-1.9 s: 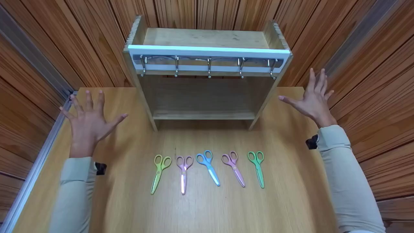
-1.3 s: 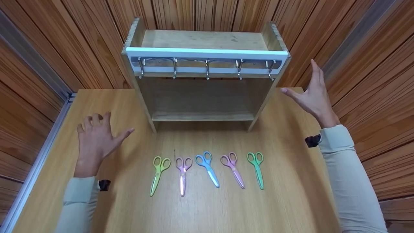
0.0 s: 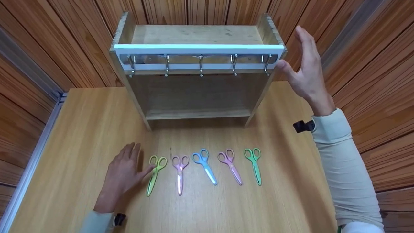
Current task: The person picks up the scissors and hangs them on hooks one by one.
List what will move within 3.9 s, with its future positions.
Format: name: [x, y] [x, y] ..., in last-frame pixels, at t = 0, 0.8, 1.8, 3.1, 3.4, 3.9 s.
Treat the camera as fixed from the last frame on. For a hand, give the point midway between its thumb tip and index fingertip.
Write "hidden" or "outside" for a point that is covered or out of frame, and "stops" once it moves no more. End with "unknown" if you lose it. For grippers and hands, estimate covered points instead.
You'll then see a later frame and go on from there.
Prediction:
yellow-green scissors: [155, 172] [155, 172] [158, 169] [155, 154] [152, 145] [151, 125]
left hand: [150, 155] [159, 164] [159, 165] [158, 155] [157, 150] [156, 130]
right hand: [288, 45] [268, 26] unknown

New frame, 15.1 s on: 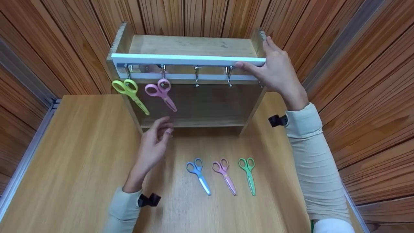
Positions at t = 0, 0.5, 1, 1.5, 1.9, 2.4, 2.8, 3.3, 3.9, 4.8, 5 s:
blue scissors: [199, 174] [199, 174] [199, 174] [199, 174] [199, 174] [199, 169] [199, 167] [197, 162] [196, 139] [192, 110] [191, 104]
left hand: [174, 125] [187, 144] [197, 160] [200, 168] [200, 169] [196, 165] [195, 167] [196, 168] [202, 145] [200, 111] [200, 106]

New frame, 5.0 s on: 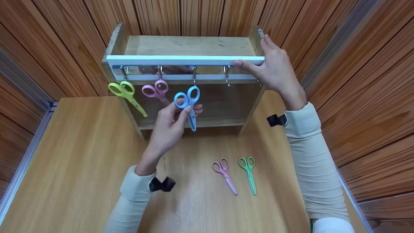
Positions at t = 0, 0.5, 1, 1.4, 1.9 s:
left hand: [199, 106] [199, 101] [197, 99] [196, 103] [168, 104]
right hand: [251, 50] [251, 50] [252, 51] [252, 51] [282, 52]

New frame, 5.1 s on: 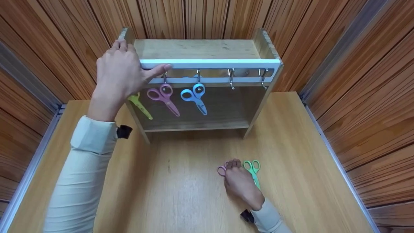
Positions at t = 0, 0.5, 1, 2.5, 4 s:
pink scissors: [227, 174] [230, 165] [233, 154] [230, 105] [227, 98]
left hand: [150, 54] [151, 57] [152, 56] [152, 66] [152, 62]
right hand: [231, 171] [233, 170] [232, 158] [226, 105] [229, 100]

